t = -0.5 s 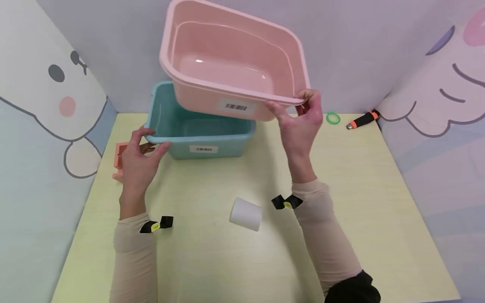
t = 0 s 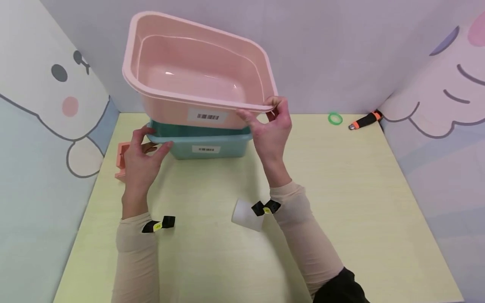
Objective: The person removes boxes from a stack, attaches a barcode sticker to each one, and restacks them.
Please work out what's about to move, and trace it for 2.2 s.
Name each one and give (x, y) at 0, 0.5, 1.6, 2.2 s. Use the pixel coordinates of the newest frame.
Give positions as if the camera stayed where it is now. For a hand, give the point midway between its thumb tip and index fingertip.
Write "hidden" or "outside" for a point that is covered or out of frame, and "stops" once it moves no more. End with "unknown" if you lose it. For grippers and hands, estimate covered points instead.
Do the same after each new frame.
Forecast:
pink plastic box: (200, 72) (201, 81) (200, 100) (200, 101)
right hand: (251, 106) (244, 111) (234, 123) (234, 124)

